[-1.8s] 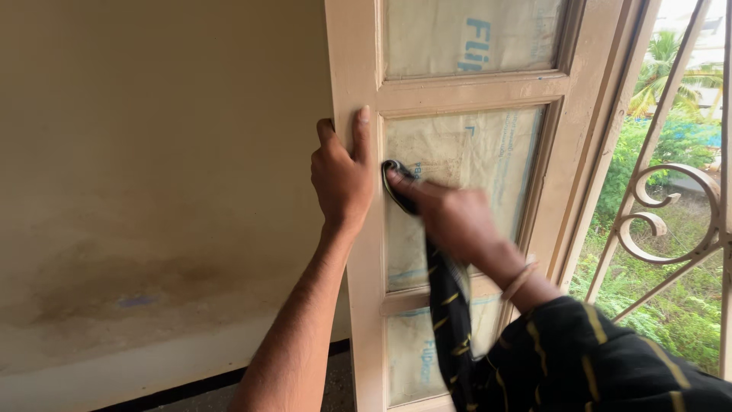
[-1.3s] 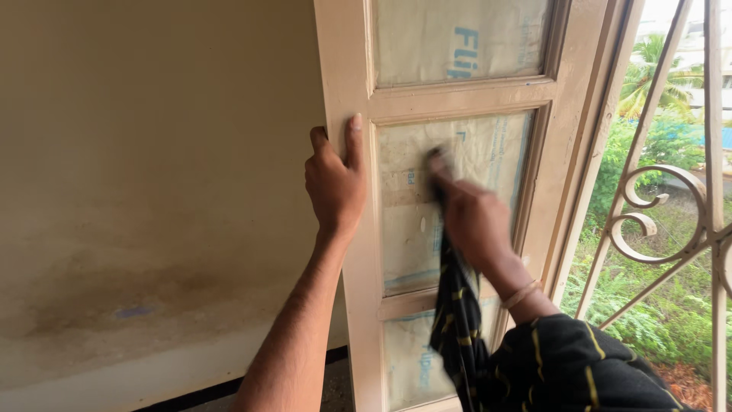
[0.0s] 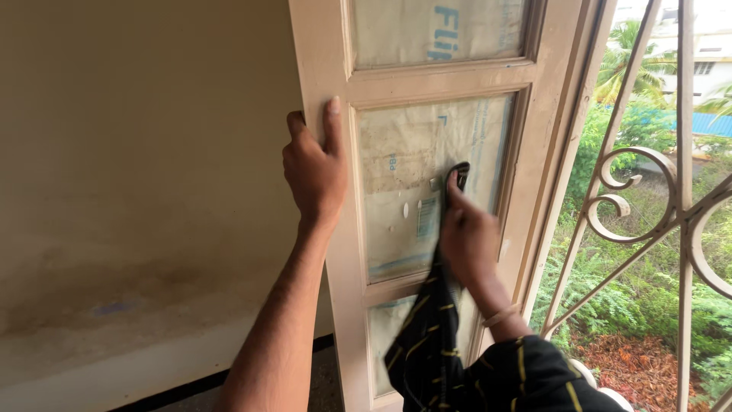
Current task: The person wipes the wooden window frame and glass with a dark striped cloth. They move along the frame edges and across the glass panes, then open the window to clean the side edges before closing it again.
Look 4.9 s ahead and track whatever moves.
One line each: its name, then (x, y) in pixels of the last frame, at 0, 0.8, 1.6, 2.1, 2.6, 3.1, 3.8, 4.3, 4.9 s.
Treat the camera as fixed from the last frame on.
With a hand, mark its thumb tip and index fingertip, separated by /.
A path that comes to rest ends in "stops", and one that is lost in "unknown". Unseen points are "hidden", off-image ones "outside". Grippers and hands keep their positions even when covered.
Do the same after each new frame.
black cloth with yellow stripes: (440, 349) (421, 367) (440, 381) outside outside outside outside outside outside
wooden window shutter with glass panes: (429, 189) (428, 191) (422, 194) (426, 200) (421, 206) (418, 232) (419, 225) (415, 221) (421, 224)
left hand: (333, 104)/(317, 119) (330, 110)/(314, 119) (327, 111)/(313, 121) (331, 128)/(302, 123) (353, 279)/(331, 277) (350, 276)/(328, 272) (348, 277)/(330, 277) (346, 277)/(323, 272) (348, 276)/(330, 274)
right hand: (450, 205)/(442, 182) (414, 270)/(406, 237) (433, 292)/(423, 274) (381, 302)/(377, 295) (385, 296)/(383, 284) (368, 295)/(368, 285) (403, 285)/(402, 283) (403, 283)/(400, 280) (372, 292)/(369, 290)

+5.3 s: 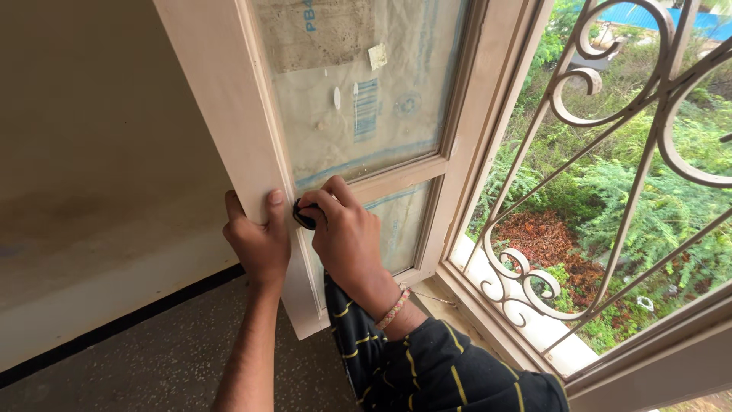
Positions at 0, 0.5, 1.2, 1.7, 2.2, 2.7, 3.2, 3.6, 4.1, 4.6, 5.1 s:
black cloth with yellow stripes: (395, 357) (389, 349) (399, 343) (388, 350) (384, 366) (394, 364) (383, 365) (392, 361) (384, 372) (380, 370) (392, 362)
right hand: (307, 207)/(303, 205) (337, 195)/(334, 193) (324, 201)/(321, 197) (359, 186)/(358, 182) (326, 202)/(322, 199) (323, 210)/(322, 207) (316, 210)/(314, 206) (308, 208)/(306, 207) (308, 219)/(304, 217) (309, 212)/(309, 210) (324, 208)/(322, 205)

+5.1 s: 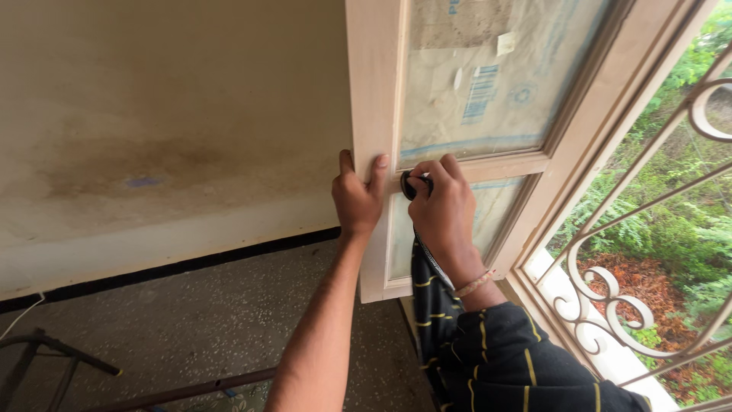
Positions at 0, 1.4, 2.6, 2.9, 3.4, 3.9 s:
black cloth with yellow stripes: (457, 332) (466, 337) (437, 329) (425, 325) (454, 322) (447, 328)
right hand: (419, 181)/(419, 177) (427, 180)/(426, 179) (402, 181)/(403, 170) (398, 182)/(398, 172) (402, 177)/(403, 171) (398, 181)/(396, 176)

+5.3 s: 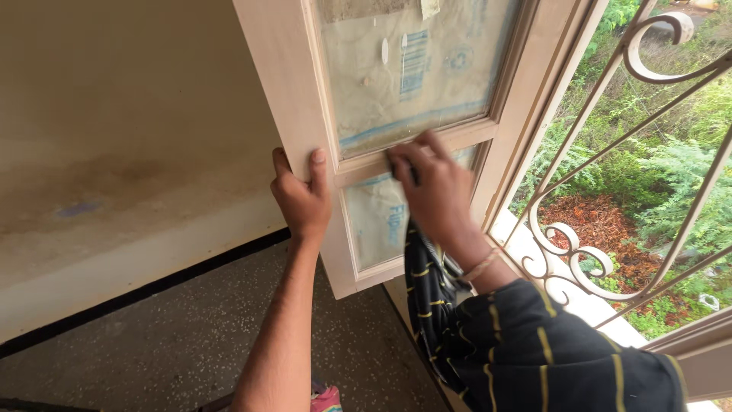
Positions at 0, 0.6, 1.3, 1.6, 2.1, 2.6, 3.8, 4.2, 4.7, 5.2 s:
black cloth with yellow stripes: (469, 320) (462, 313) (474, 300) (484, 304) (485, 300) (483, 303) (483, 297) (499, 292) (509, 281) (504, 277)
left hand: (320, 149)/(302, 149) (322, 150)/(299, 151) (335, 170)/(342, 138) (340, 170)/(346, 138) (340, 167)/(342, 136) (340, 168)/(344, 137) stops
right hand: (403, 161)/(402, 153) (439, 139)/(442, 133) (442, 144)/(439, 137) (447, 144)/(443, 137) (455, 135)/(451, 134) (454, 143)/(453, 134) (459, 143)/(478, 130) (488, 132)/(513, 116) (501, 123)/(532, 109) (507, 113)/(537, 101)

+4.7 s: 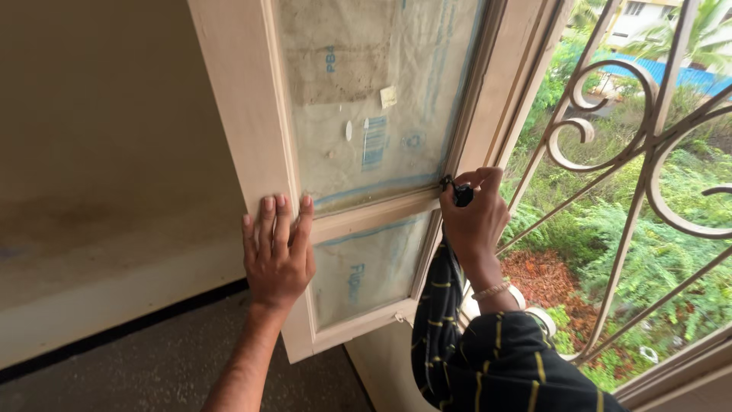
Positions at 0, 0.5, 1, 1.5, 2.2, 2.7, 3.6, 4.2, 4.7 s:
black cloth with yellow stripes: (463, 338) (458, 334) (480, 333) (478, 325) (436, 358) (439, 357) (369, 384) (331, 377) (334, 385)
wooden window shutter with glass panes: (373, 143) (374, 142) (372, 143) (370, 142) (372, 144) (371, 145) (364, 148) (371, 148) (348, 164)
left hand: (303, 228)/(307, 199) (303, 230)/(307, 200) (302, 228)/(305, 199) (302, 228)/(306, 198) (301, 231)/(305, 201) (304, 230)/(306, 200) (294, 238)/(255, 212) (257, 246)/(271, 237) (280, 241)/(283, 242)
right hand: (450, 187)/(475, 176) (454, 179)/(479, 171) (460, 175)/(483, 167) (467, 176)/(491, 167) (440, 204)/(460, 207) (431, 208)/(447, 208) (339, 234)/(362, 236) (283, 230)/(310, 232) (277, 243)/(307, 238)

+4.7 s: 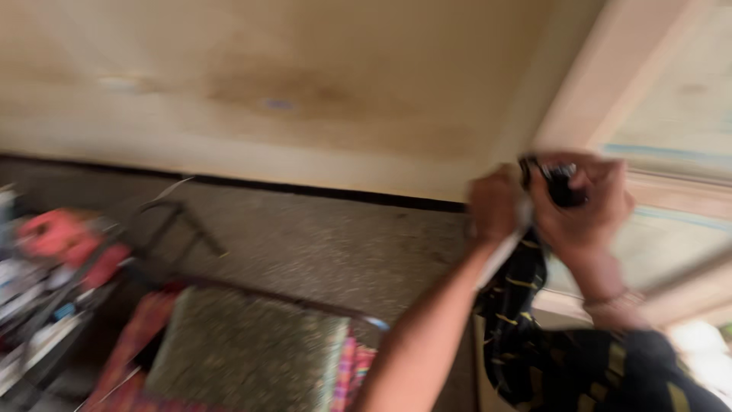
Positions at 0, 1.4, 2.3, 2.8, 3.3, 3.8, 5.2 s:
black cloth with yellow stripes: (532, 338) (562, 350) (569, 363) (587, 343) (595, 335) (567, 345) outside
wooden window shutter with glass panes: (652, 120) outside outside outside outside outside (707, 172)
left hand: (509, 176)/(510, 178) (499, 178)/(507, 179) (505, 178)/(521, 182) (498, 176)/(508, 191) (496, 175)/(512, 190) (499, 169)/(512, 173) (512, 186)/(525, 191)
right hand: (537, 175)/(580, 184) (553, 156)/(565, 153) (552, 191)/(544, 188) (558, 160)/(551, 158) (596, 119)/(589, 118) (556, 171)/(543, 170) (553, 270)/(560, 266)

